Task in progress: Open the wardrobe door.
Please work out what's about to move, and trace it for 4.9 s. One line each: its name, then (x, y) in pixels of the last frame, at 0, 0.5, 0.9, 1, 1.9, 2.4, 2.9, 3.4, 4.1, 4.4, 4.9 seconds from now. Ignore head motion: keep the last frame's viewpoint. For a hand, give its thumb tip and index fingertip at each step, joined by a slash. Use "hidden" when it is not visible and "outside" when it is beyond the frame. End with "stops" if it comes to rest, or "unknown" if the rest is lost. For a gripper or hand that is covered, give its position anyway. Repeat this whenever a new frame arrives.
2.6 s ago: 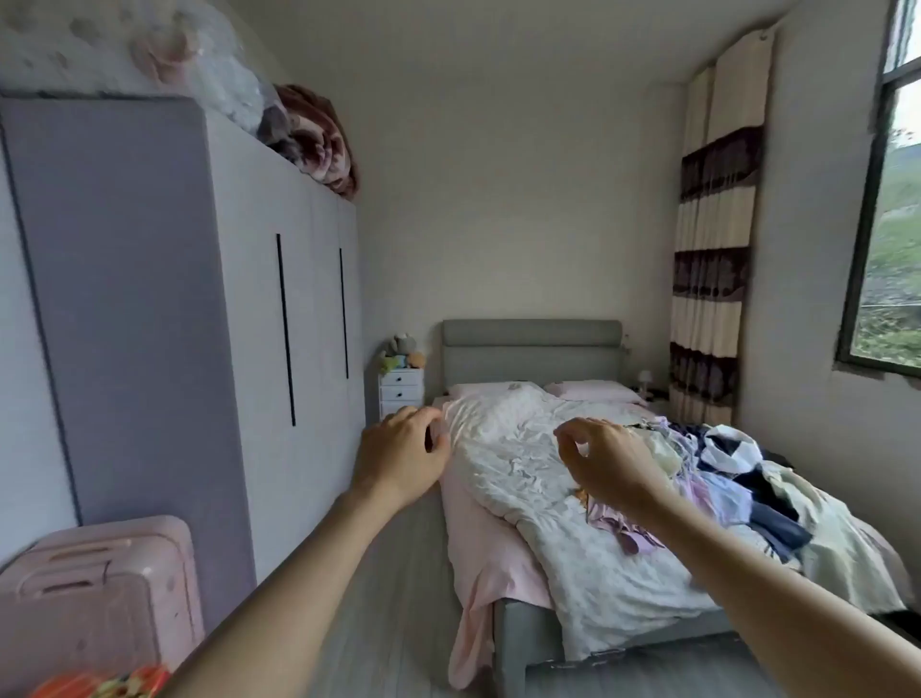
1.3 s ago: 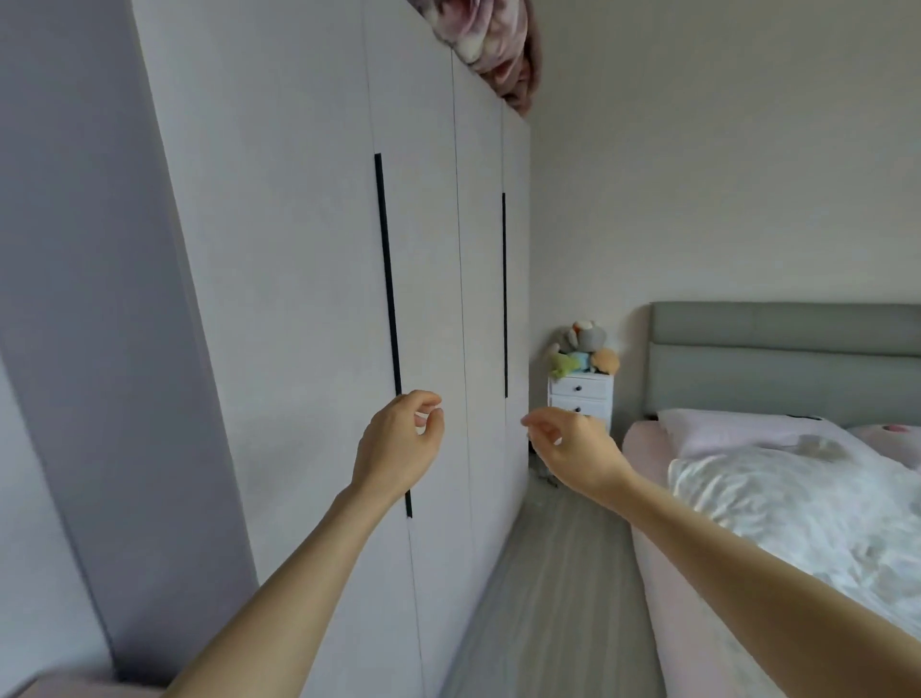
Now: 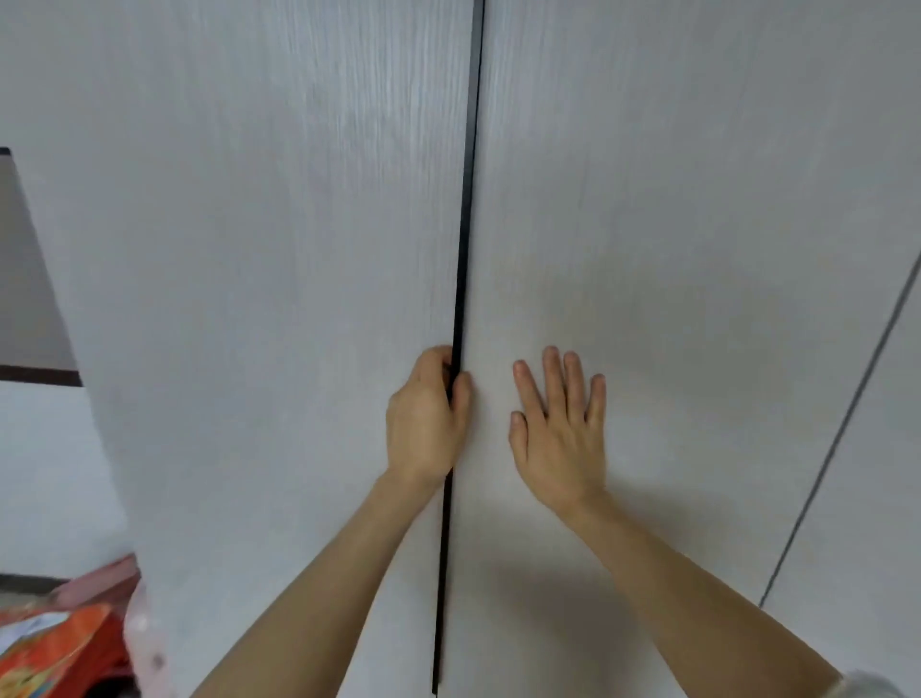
wardrobe door with long black handle: (273, 345) (240, 368) (101, 470) outside outside stops
plain wardrobe door without handle: (662, 345) (662, 345) (662, 345) (662, 345) (662, 345) (662, 345) (725, 285) (827, 462) outside outside outside
left hand: (460, 369)/(455, 355) (404, 456)/(397, 460) outside outside outside (332, 436)/(344, 403) (480, 352)/(478, 316) (550, 519)/(616, 405) unknown
right hand: (520, 408)/(525, 359) (487, 510)/(479, 447) outside outside outside (497, 464)/(482, 423) (570, 461)/(539, 388) (632, 555)/(625, 465) unknown

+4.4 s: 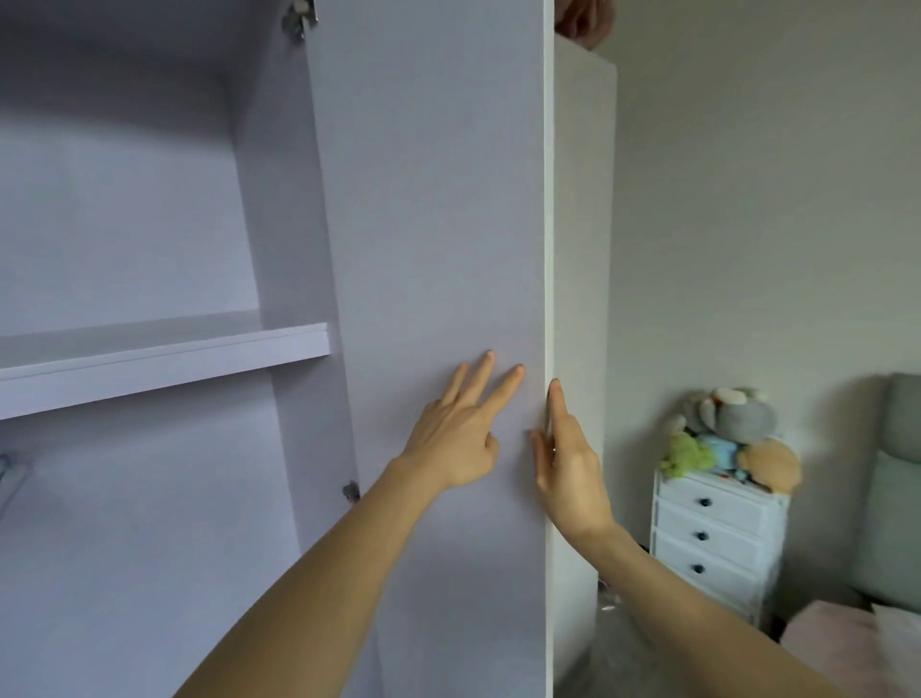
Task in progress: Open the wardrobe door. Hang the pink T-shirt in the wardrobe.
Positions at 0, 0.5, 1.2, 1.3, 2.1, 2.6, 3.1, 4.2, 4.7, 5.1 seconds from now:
left hand: (482, 428)/(517, 359) (433, 404)/(441, 353) outside outside unknown
right hand: (532, 432)/(559, 377) (514, 427)/(494, 384) outside outside unknown

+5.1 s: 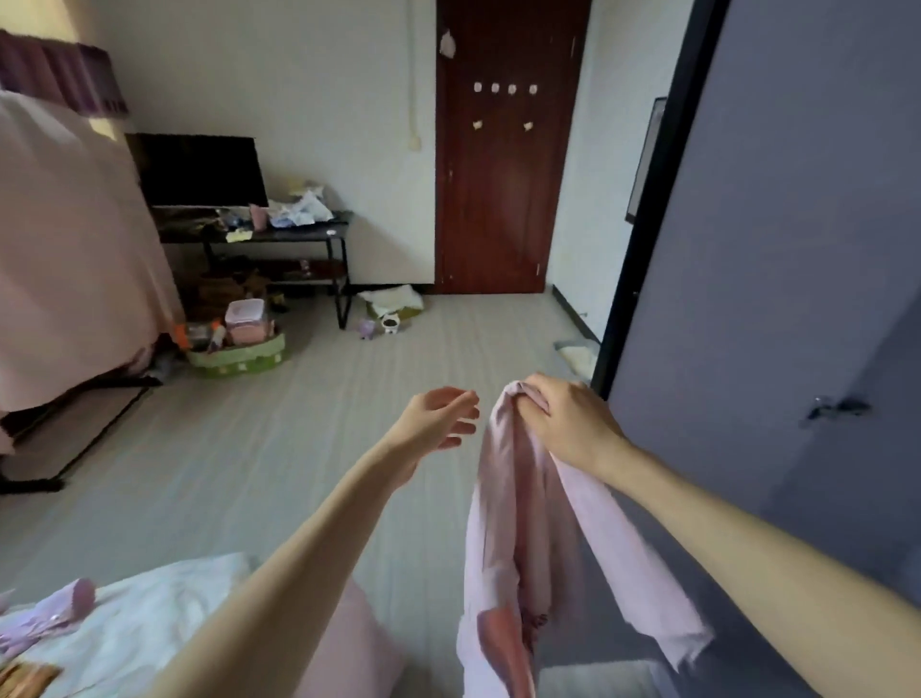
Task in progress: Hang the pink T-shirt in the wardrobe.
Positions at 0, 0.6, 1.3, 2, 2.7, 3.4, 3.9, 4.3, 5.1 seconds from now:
pink T-shirt with red print: (532, 540) (700, 555) (794, 592) (875, 672) (907, 642) outside (869, 510) (909, 577) outside
left hand: (477, 392)/(482, 403) (669, 434)/(656, 450) outside/(910, 452) (881, 485)/(905, 504) outside outside outside outside outside
right hand: (518, 389)/(533, 414) (848, 384)/(854, 413) (916, 483)/outside outside outside outside outside outside outside

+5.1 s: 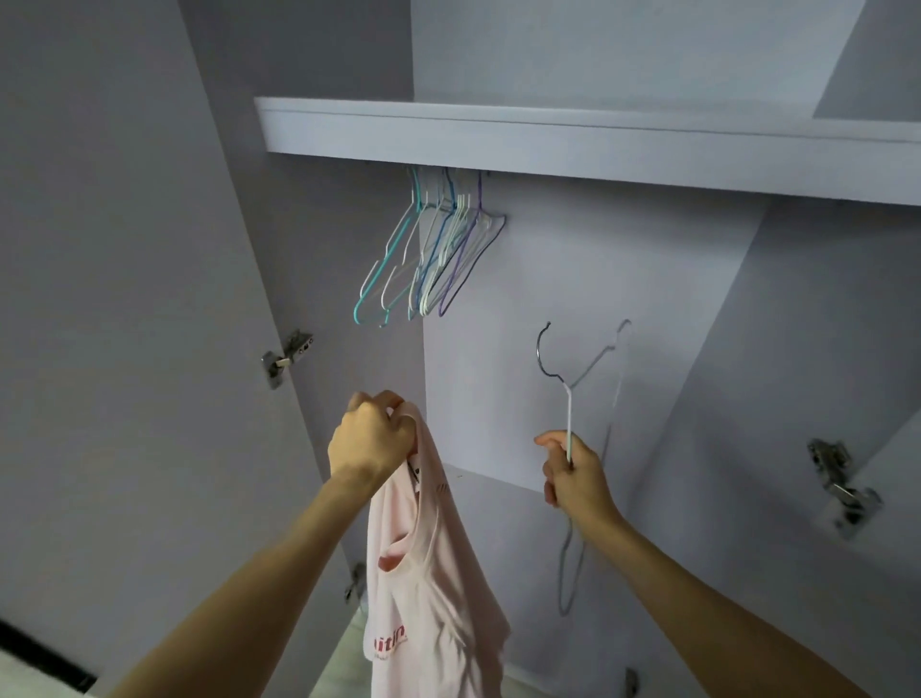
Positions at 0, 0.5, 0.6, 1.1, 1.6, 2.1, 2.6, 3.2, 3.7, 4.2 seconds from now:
pink T-shirt with red print: (429, 583) (388, 546) (377, 534) (362, 562) (356, 561) (332, 515) (361, 506) (337, 512) (324, 488) (378, 497)
pale mint wire hanger: (570, 453) (492, 387) (477, 375) (453, 317) (438, 320) (408, 359) (433, 321) (404, 342) (374, 354) (412, 339)
left hand: (396, 415)/(405, 405) (359, 388)/(360, 376) (350, 383)/(353, 383) (348, 378)/(351, 386) (340, 385)/(343, 390) (321, 328)/(323, 331) (300, 340)/(308, 341) (271, 307)/(284, 315) (222, 300)/(245, 298) (190, 367)/(225, 358)
right hand: (555, 446)/(536, 445) (562, 370)/(534, 388) (554, 363)/(536, 382) (514, 347)/(511, 361) (497, 352)/(497, 361) (477, 380)/(482, 388) (494, 326)/(494, 329) (466, 346)/(464, 351) (446, 349)/(440, 365) (458, 298)/(459, 306)

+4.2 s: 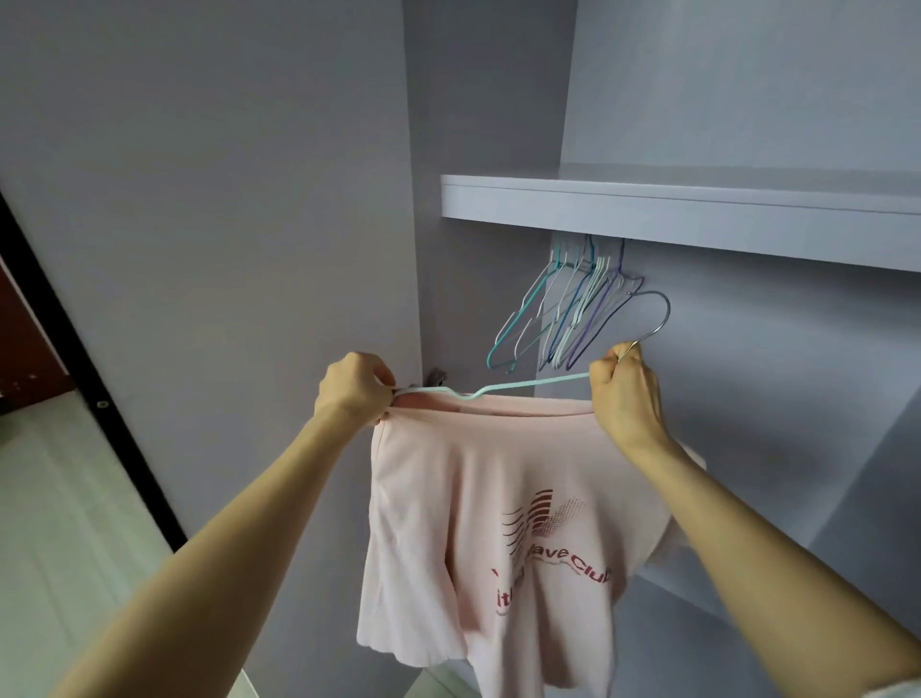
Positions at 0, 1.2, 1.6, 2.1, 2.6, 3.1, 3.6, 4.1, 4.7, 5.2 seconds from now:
pink T-shirt with red print: (511, 540) (552, 549) (534, 556) (550, 543) (603, 545) (626, 573) (622, 582) (582, 548) (551, 554) (555, 548)
pale mint wire hanger: (554, 391) (564, 416) (566, 424) (609, 409) (670, 421) (656, 430) (650, 439) (609, 403) (537, 415) (577, 405)
left hand: (369, 390)/(396, 386) (425, 381)/(452, 378) (449, 406)/(460, 383) (436, 430)/(423, 407) (441, 380)/(460, 365) (527, 427)/(524, 437) (574, 427)/(581, 412) (524, 384)/(531, 396) (526, 386)/(528, 382) (567, 375)/(575, 380)
right hand: (606, 359)/(606, 366) (568, 372)/(568, 380) (575, 385)/(570, 398) (647, 382)/(634, 389) (704, 382)/(693, 391) (680, 387)/(670, 401) (670, 402)/(663, 415) (793, 498)/(774, 487) (768, 480)/(765, 485) (735, 481)/(730, 443)

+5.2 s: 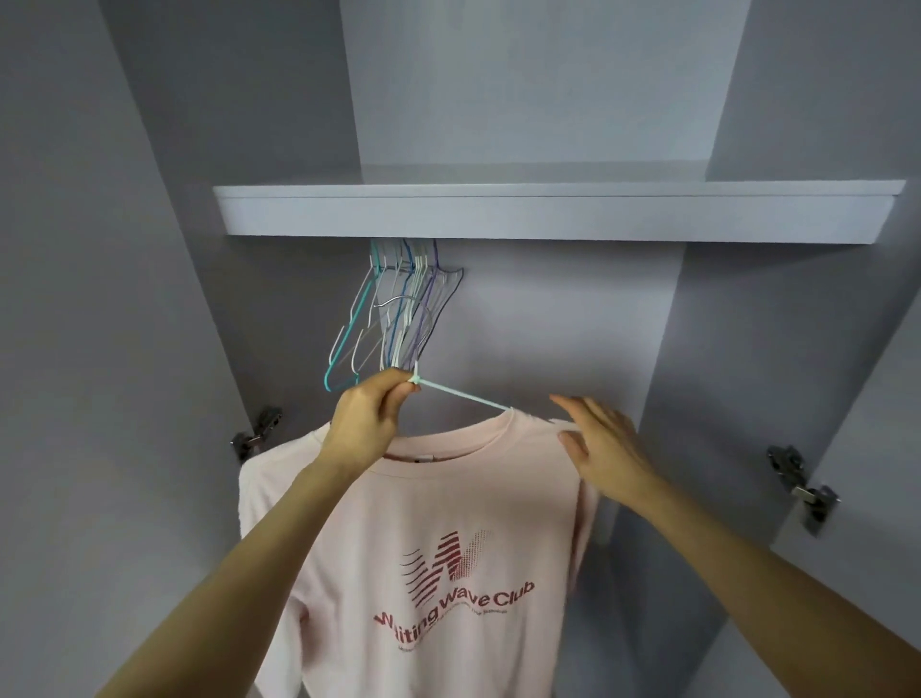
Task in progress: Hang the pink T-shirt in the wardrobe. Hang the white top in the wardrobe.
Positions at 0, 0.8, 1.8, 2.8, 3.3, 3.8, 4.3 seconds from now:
pink T-shirt with red print: (429, 561) (659, 504) (685, 432) hidden hidden hidden hidden
pale mint wire hanger: (420, 410) (647, 334) (713, 303) hidden hidden hidden hidden
left hand: (404, 382)/(414, 385) (550, 304)/(555, 248) (597, 289)/(618, 222) outside/(99, 697) unknown
right hand: (566, 437)/(556, 405) (721, 403)/(722, 383) (737, 369)/(744, 348) (257, 641)/(238, 643) unknown

